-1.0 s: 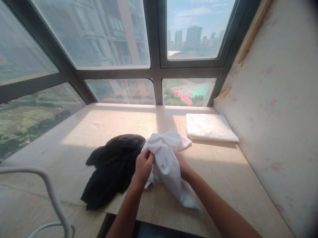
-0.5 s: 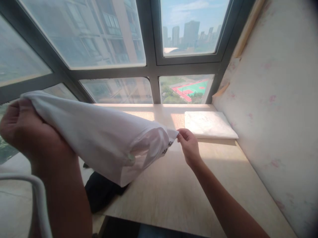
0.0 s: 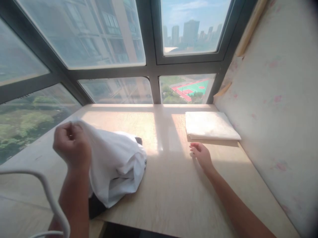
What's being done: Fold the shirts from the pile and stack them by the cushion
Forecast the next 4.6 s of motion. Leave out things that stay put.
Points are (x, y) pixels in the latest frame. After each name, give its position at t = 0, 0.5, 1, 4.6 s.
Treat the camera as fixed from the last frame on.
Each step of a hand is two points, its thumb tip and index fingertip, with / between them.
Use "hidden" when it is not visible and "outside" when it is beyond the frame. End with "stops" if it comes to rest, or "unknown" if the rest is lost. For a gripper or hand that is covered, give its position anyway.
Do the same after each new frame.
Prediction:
white shirt with black lettering: (115, 165) (113, 162) (110, 161) (103, 170)
cream shirt: (211, 124) (208, 123) (206, 122) (126, 143)
left hand: (97, 133)/(97, 127) (133, 153)/(133, 146) (132, 151)/(133, 145) (165, 158)/(168, 157)
right hand: (193, 146)/(191, 145) (210, 125)/(209, 124) (216, 108)/(214, 110) (194, 114)/(195, 112)

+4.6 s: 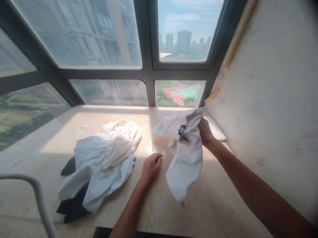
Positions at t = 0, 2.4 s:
white shirt with dark graphic: (185, 149) (101, 121)
left hand: (160, 158)/(163, 157) (88, 113)/(67, 95)
right hand: (188, 116)/(189, 114) (193, 149)/(190, 147)

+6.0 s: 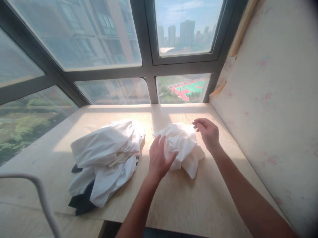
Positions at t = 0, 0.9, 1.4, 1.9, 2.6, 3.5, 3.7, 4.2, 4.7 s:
white T-shirt with small chest logo: (181, 145) (90, 97) (111, 136) stops
left hand: (175, 152)/(165, 136) (94, 113)/(71, 104) (143, 146)/(143, 143) (164, 140)/(166, 145) (164, 145)/(165, 146) (153, 146)/(154, 146) stops
right hand: (202, 127)/(199, 125) (214, 147)/(211, 144) (212, 147)/(209, 145) (180, 142)/(179, 147) (176, 145)/(175, 146) (192, 139)/(190, 139) (192, 139)/(189, 138) (181, 145)/(183, 136) (184, 143)/(183, 137)

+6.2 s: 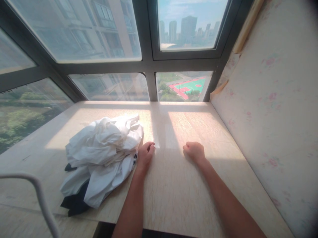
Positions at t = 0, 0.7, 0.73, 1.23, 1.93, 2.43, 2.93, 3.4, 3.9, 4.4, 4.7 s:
white T-shirt with small chest logo: (108, 134) (108, 134) (108, 134) (108, 134) (170, 130) (178, 162) (179, 164) (177, 169) (172, 167) (170, 174) (171, 173)
left hand: (153, 146)/(155, 145) (153, 146)/(155, 146) (153, 146)/(156, 146) (116, 129)/(102, 118) (160, 113)/(159, 109) (161, 142)/(162, 137) (156, 172)/(158, 165) (156, 176)/(158, 168) (165, 209)/(169, 201) (141, 206)/(146, 194) (131, 183)/(134, 174)
right hand: (187, 147)/(189, 152) (185, 145)/(182, 143) (185, 145)/(182, 143) (188, 144)/(184, 145) (185, 143)/(185, 135) (189, 140)/(187, 135) (201, 140)/(201, 137) (201, 193)/(198, 181) (188, 194)/(182, 173) (204, 171)/(203, 158) (214, 189)/(208, 176)

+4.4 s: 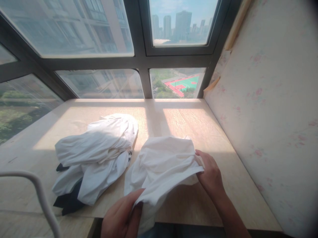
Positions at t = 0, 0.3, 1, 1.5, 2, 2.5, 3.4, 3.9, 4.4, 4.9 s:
white T-shirt with small chest logo: (164, 169) (165, 167) (173, 187) (182, 176) (174, 177) (172, 178) (179, 176) (270, 235) (259, 148) (186, 145)
left hand: (135, 200)/(141, 188) (126, 179)/(128, 170) (136, 152)/(139, 150) (148, 155)/(150, 157) (149, 161)/(149, 164) (145, 162)/(145, 164) (143, 172)/(144, 172) (17, 130)/(43, 113) unknown
right hand: (197, 164)/(195, 152) (205, 179)/(200, 169) (178, 235)/(173, 223) (230, 164)/(225, 162) (213, 173)/(208, 170) (211, 175)/(210, 179) (276, 165)/(274, 159) unknown

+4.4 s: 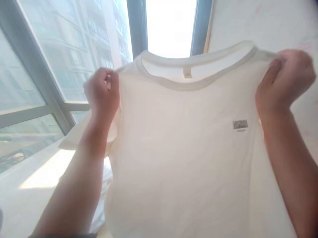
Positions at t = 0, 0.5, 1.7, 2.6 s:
white T-shirt with small chest logo: (186, 152) (178, 172) (176, 181) (182, 187)
left hand: (113, 78)/(111, 79) (151, 130)/(149, 129) (157, 161)/(156, 155) (149, 211)/(149, 217)

